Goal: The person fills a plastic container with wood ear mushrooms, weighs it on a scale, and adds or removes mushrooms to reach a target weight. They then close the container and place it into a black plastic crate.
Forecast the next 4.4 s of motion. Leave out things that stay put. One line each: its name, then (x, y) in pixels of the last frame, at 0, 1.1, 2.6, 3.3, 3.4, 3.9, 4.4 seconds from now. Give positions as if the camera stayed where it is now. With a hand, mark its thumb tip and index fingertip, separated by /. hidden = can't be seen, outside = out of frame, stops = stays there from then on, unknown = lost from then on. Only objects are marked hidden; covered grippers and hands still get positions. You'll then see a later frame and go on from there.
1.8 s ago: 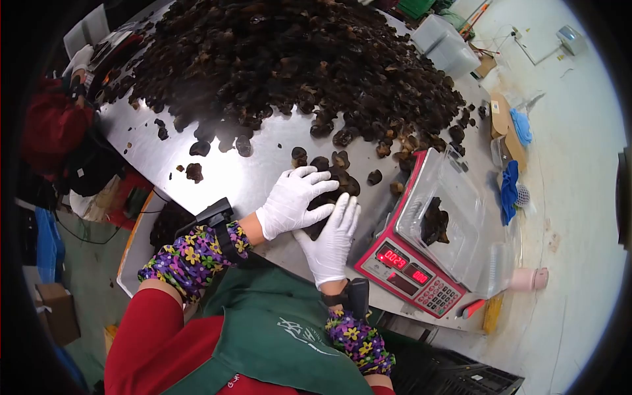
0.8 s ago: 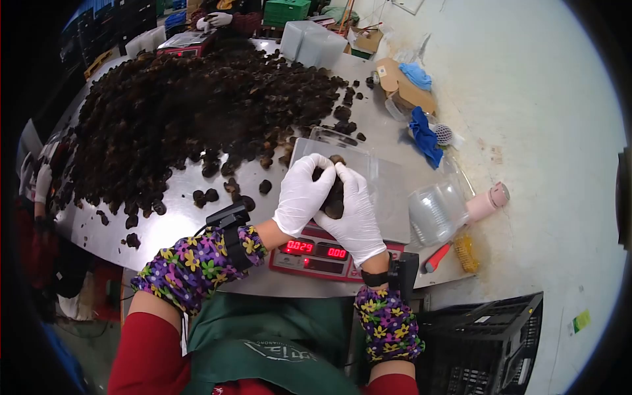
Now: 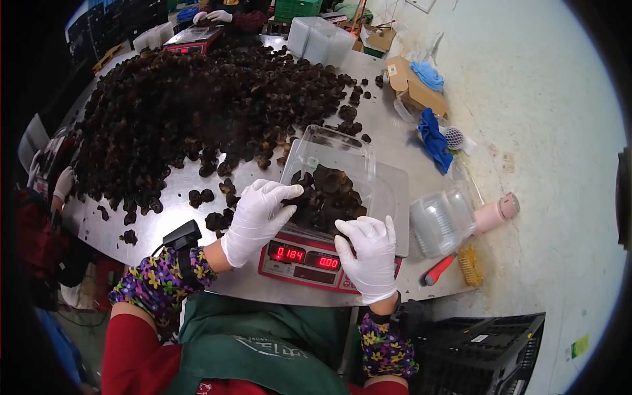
left hand: (289, 209)/(297, 190) (287, 209)/(296, 187) (306, 214)/(326, 166) (235, 209)/(237, 192) (222, 214)/(222, 200) (226, 215)/(231, 207) (301, 188)/(301, 182)
right hand: (337, 239)/(339, 225) (369, 214)/(374, 203) (351, 226)/(358, 202) (377, 225)/(382, 206) (385, 224)/(388, 206) (398, 193)/(399, 178) (379, 203)/(376, 190)

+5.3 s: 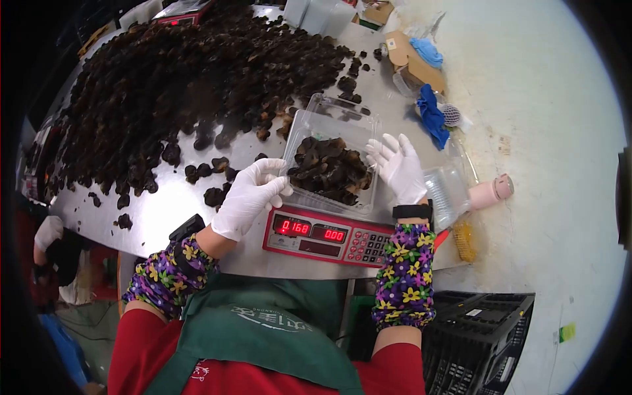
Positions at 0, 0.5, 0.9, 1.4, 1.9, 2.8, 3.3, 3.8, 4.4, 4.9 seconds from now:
clear plastic clamshell container: (331, 166) (335, 170) (330, 175) (402, 242) (499, 393) hidden hidden hidden hidden hidden
clear plastic clamshell container: hidden hidden hidden hidden hidden hidden hidden (439, 171) (303, 163) (303, 163)
large handful of wood ear mushrooms: (330, 171) (330, 171) (328, 179) (397, 241) hidden hidden hidden hidden hidden hidden
small handful of wood ear mushrooms: hidden hidden hidden hidden hidden (212, 181) (212, 181) (212, 181) (221, 183) (229, 184)
left hand: (285, 177)/(284, 167) (286, 182)/(285, 177) (278, 207)/(273, 195) (354, 307)/(358, 287) (311, 257)/(313, 257) (194, 238)/(198, 234) (181, 207)/(185, 201) (214, 185)/(211, 175) (224, 182)/(214, 152) (246, 215)/(241, 174)
right hand: (401, 134)/(382, 134) (370, 207)/(374, 199) (365, 225)/(370, 221) (434, 312)/(481, 276) (521, 394)/(520, 393) (446, 205)/(458, 192) (434, 214)/(438, 215) (459, 188)/(461, 186) (321, 233)/(335, 207) (323, 230)/(326, 211)

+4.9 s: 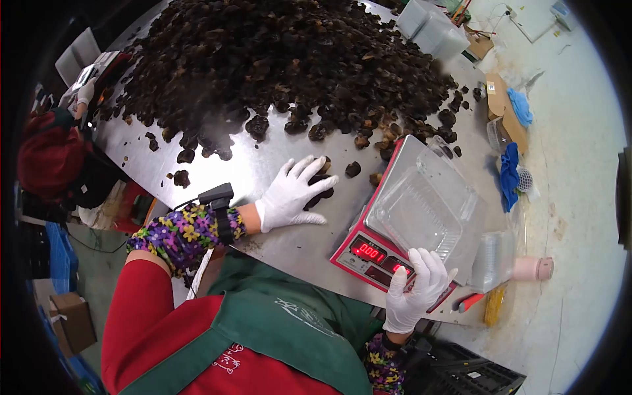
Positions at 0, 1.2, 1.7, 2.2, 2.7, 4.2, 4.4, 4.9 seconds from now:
small handful of wood ear mushrooms: (317, 184) (414, 220) (406, 223) stops
clump of wood ear mushrooms: hidden hidden hidden hidden hidden (228, 87) (271, 103) (302, 167)
left hand: (324, 221)/(333, 178) (429, 248)/(441, 225) (358, 168)/(350, 143) (314, 259)/(325, 239) (361, 145)/(356, 137) (210, 75)/(196, 74) (250, 95)/(241, 81) (304, 215)/(315, 186)
right hand: (401, 268)/(413, 253) (405, 269)/(404, 257) (376, 293)/(377, 283) (325, 275)/(321, 264) (295, 271)/(292, 261) (280, 266)/(281, 249) (281, 267)/(280, 250) (285, 264)/(283, 249)

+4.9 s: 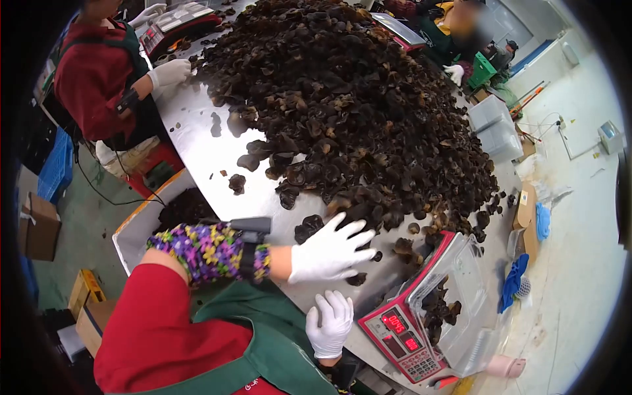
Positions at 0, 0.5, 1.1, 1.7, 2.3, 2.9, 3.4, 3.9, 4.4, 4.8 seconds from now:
clump of wood ear mushrooms: (348, 219) (339, 237) (339, 237) (339, 237) (339, 237) (339, 237) (339, 237) hidden hidden hidden
dark wood ear mushroom piece: hidden hidden hidden hidden hidden (370, 241) (201, 193) hidden hidden hidden
left hand: (352, 273)/(373, 251) (299, 260)/(307, 251) (325, 206)/(335, 200) (354, 243)/(365, 238) (361, 244)/(373, 239) (358, 242)/(371, 236) (206, 195)/(208, 174) (353, 255)/(366, 247) (343, 261)/(351, 252) (367, 245)/(379, 239)

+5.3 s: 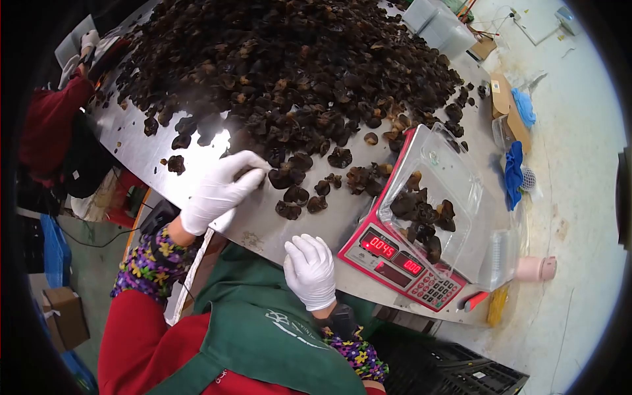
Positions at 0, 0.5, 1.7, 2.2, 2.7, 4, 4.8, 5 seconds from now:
left hand: (258, 173)/(267, 170) (351, 175)/(354, 167) (285, 179)/(290, 164) (273, 199)/(280, 179) (272, 212)/(277, 187) (270, 169)/(266, 133) (271, 156)/(289, 137) (230, 172)/(234, 143)
right hand: (290, 257)/(288, 243) (289, 256)/(289, 244) (290, 257)/(287, 244) (291, 256)/(286, 239) (280, 237)/(285, 203) unknown

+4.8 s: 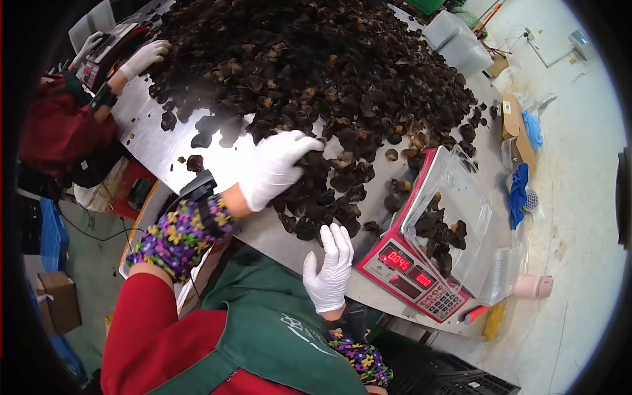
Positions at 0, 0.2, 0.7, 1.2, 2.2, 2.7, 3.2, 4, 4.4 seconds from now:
dark wood ear mushroom piece: hidden (252, 177) (230, 196) (230, 196) hidden hidden hidden hidden hidden
dark wood ear mushroom piece: hidden hidden hidden hidden hidden hidden (249, 160) (143, 192) hidden
left hand: (299, 166)/(320, 150) (253, 178)/(260, 149) (304, 201)/(315, 186) (235, 199)/(230, 178) (304, 192)/(302, 164) (291, 138)/(291, 132) (262, 160)/(270, 159) (138, 195)/(138, 188) (286, 212)/(276, 162)
right hand: (314, 255)/(326, 227) (311, 254)/(323, 227) (313, 255)/(323, 229) (313, 256)/(321, 231) (292, 241)/(337, 204) (298, 239)/(336, 205) (300, 239)/(336, 206) (300, 239)/(334, 206) (299, 245)/(344, 211)

